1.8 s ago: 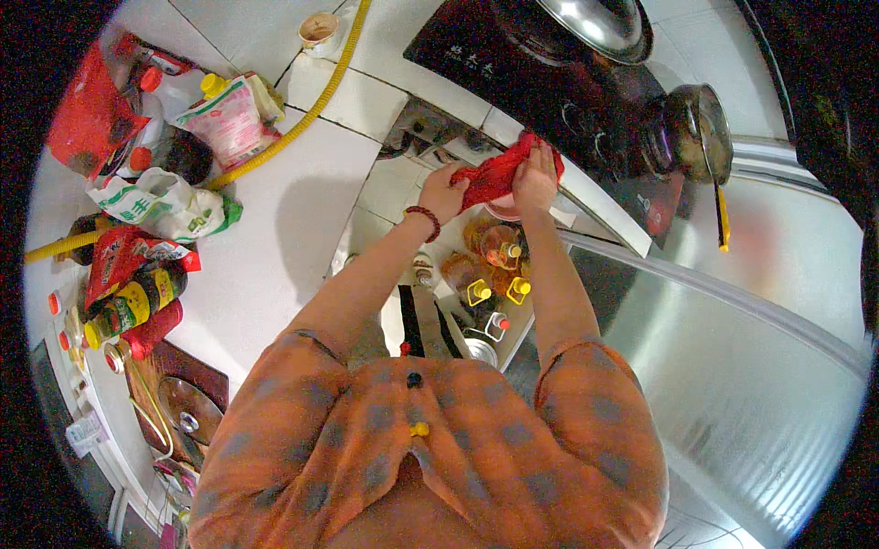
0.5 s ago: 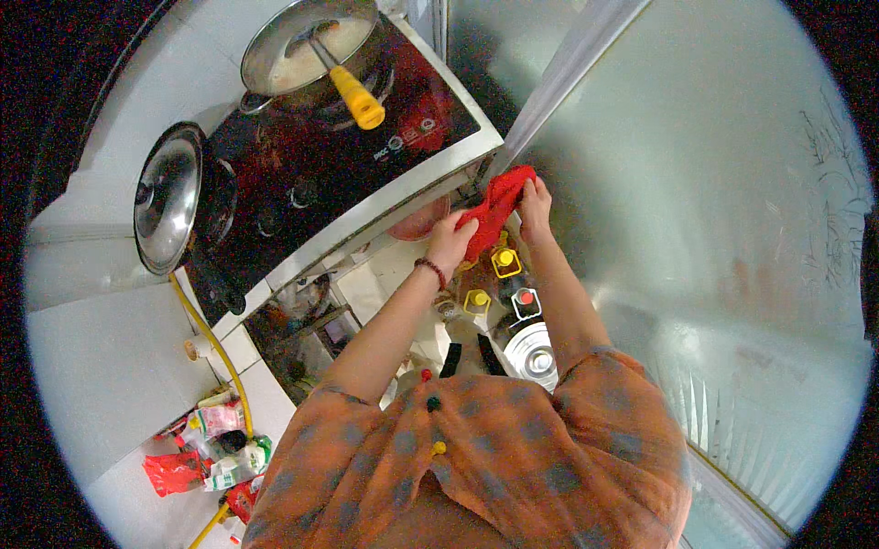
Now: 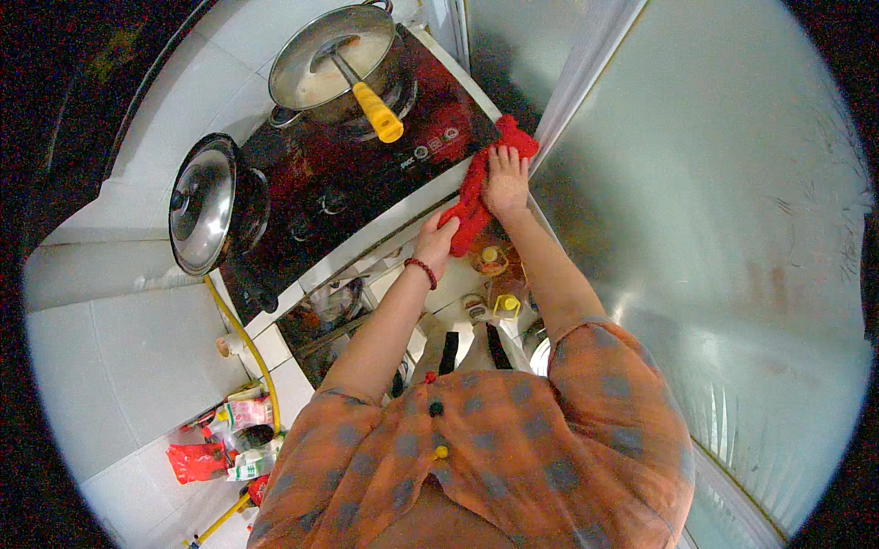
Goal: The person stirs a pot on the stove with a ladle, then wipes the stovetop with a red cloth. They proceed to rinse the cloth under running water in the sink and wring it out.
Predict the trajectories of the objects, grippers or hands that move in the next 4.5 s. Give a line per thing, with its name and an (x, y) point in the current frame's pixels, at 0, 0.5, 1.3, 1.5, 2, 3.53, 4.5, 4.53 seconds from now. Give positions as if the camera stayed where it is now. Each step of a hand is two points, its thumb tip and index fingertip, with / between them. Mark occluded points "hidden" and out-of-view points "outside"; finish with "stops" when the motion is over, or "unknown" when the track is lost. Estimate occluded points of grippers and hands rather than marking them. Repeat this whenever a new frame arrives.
red cloth: (479, 185) (410, 238) (397, 298) (376, 300) (361, 326) (387, 292) (396, 287) (396, 288)
ladle with yellow handle: (357, 86) (357, 86) (357, 86) (357, 86) (357, 86) (337, 56) (324, 47) (331, 47)
left hand: (455, 218)/(458, 211) (381, 284)/(386, 274) (380, 275)/(385, 257) (361, 290)/(369, 276) (342, 313)/(348, 297) (366, 279)/(376, 260) (377, 273)/(388, 254) (378, 272)/(388, 253)
right hand: (484, 173)/(490, 149) (418, 227)/(416, 208) (385, 250)/(389, 246) (359, 213)/(352, 202) (337, 212)/(324, 187) (404, 50)/(394, 35) (411, 34)/(369, 24) (414, 33)/(372, 24)

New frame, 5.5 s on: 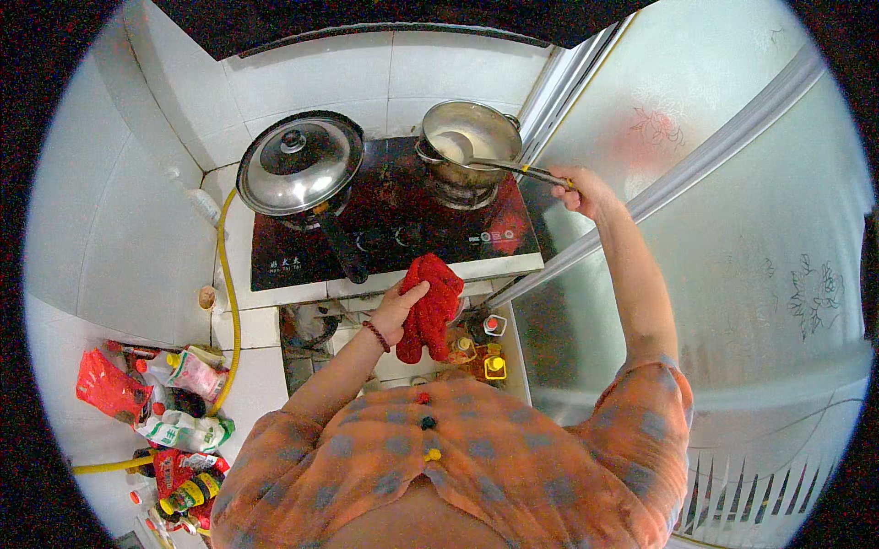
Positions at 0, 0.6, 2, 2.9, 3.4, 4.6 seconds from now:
red cloth: (429, 306) (430, 308) (435, 307) (433, 308) (430, 311) (335, 425)
ladle with yellow handle: (511, 166) (513, 154) (510, 160) (511, 163) (499, 162) (512, 190)
left hand: (425, 283)/(432, 276) (426, 285)/(434, 278) (430, 284)/(438, 278) (426, 286)/(433, 281) (425, 289)/(430, 280) (313, 448)/(300, 428)
right hand: (554, 170)/(545, 176) (537, 183)/(533, 163) (548, 194)/(534, 172) (539, 192)/(532, 182) (521, 202)/(519, 176) (360, 413)/(345, 397)

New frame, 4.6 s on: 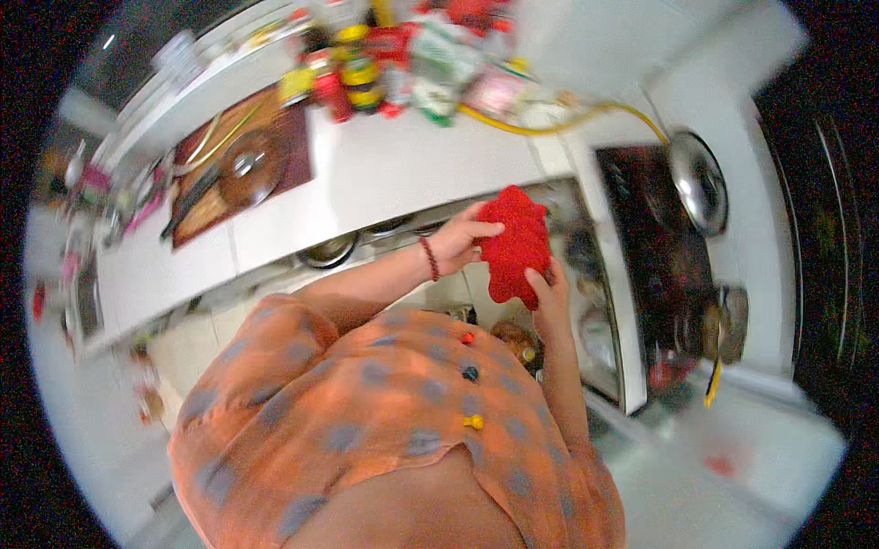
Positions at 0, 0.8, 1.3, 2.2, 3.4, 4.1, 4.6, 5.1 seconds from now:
red cloth: (515, 244) (323, 193) (316, 214) (226, 259) (145, 310) (116, 319) (110, 333) (79, 320)
left hand: (502, 223)/(507, 207) (289, 206)/(301, 189) (299, 223)/(302, 223) (213, 281)/(213, 273) (147, 332)/(151, 331) (117, 339)/(120, 337) (106, 345)/(106, 334) (72, 324)/(73, 316)
right hand: (528, 270)/(535, 252) (371, 182)/(376, 165) (334, 230)/(336, 194) (241, 281)/(225, 248) unknown

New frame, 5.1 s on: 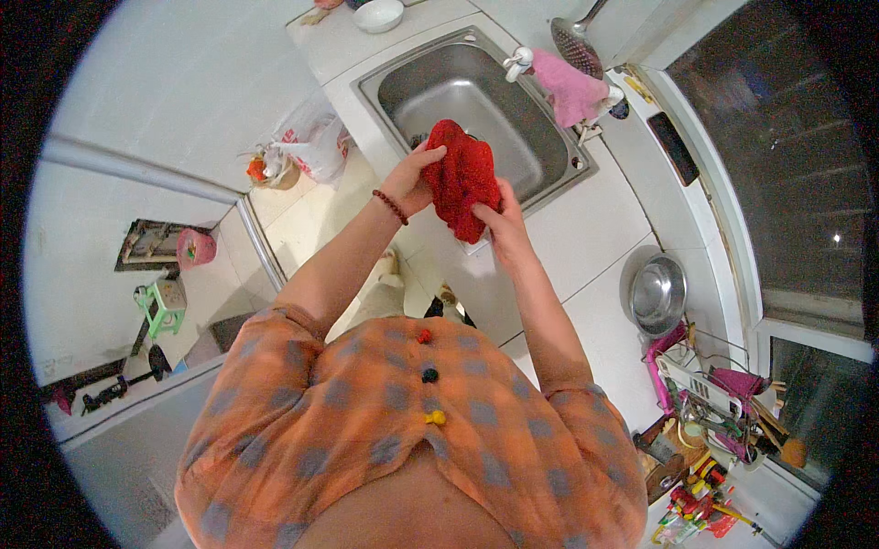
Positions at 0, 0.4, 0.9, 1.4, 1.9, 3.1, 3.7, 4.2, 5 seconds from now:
red cloth: (461, 178) (480, 134) (499, 139) (495, 135) (494, 139) (493, 139) (497, 128) (516, 135) (499, 139)
left hand: (441, 145)/(455, 132) (477, 107)/(491, 106) (503, 115)/(518, 124) (500, 109)/(514, 117) (495, 108)/(507, 122) (495, 105)/(510, 125) (476, 104)/(489, 111) (461, 87)/(486, 100) (499, 126)/(515, 134)
right hand: (478, 203)/(485, 178) (522, 71)/(540, 67) (528, 87)/(542, 68) (535, 84)/(543, 77) (535, 121)/(517, 126) (534, 119)/(523, 126) (530, 145)/(537, 138) (550, 143)/(550, 130) (517, 112)/(514, 117)

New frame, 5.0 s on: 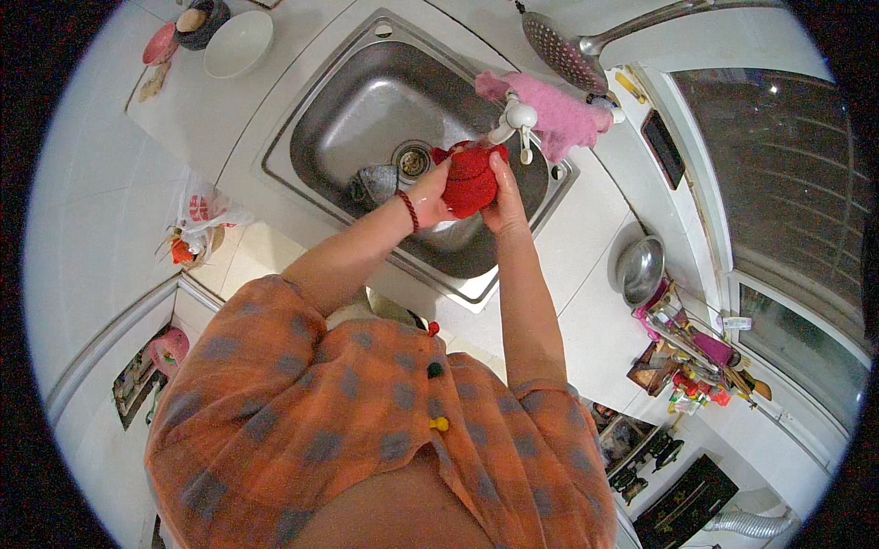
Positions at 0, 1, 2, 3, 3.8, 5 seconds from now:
red cloth: (470, 180) (471, 165) (446, 168) (471, 172) (456, 178) (438, 146)
left hand: (461, 155)/(483, 160) (471, 140)/(469, 143) (434, 125)/(448, 125) (471, 180)/(471, 143) (473, 151)/(476, 147) (441, 122)/(466, 122)
right hand: (492, 154)/(479, 143) (492, 134)/(477, 134) (495, 177)/(503, 176) (509, 161)/(509, 160) (461, 173)/(466, 175) (533, 177)/(528, 153)

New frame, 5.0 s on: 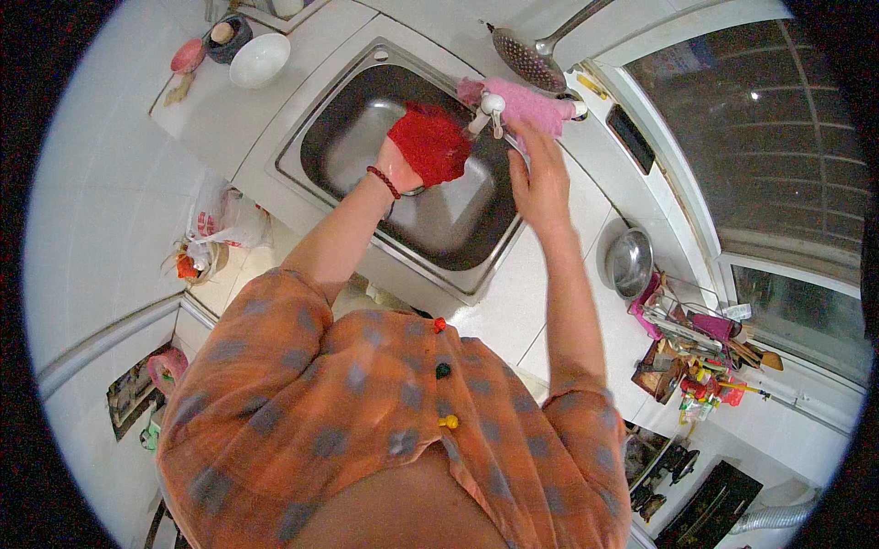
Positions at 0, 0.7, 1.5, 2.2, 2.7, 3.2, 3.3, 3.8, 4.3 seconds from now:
red cloth: (431, 144) (449, 176) (455, 199) (478, 200) (479, 210) (467, 194) (468, 200) (471, 212) (502, 233)
left hand: (433, 124)/(454, 124) (444, 141)/(478, 152) (443, 163)/(465, 175) (474, 169)/(472, 178) (494, 192)/(485, 190) (439, 173)/(455, 164) (437, 173)/(452, 171) (468, 200)/(466, 192) (504, 212)/(507, 199)
right hand: (510, 156)/(504, 136) (492, 214)/(517, 163) (459, 206)/(471, 184) (502, 184)/(485, 172) (495, 177)/(472, 170) (509, 180)/(483, 175) (513, 184)/(488, 177) (504, 209)/(500, 195) (545, 220)/(538, 191)

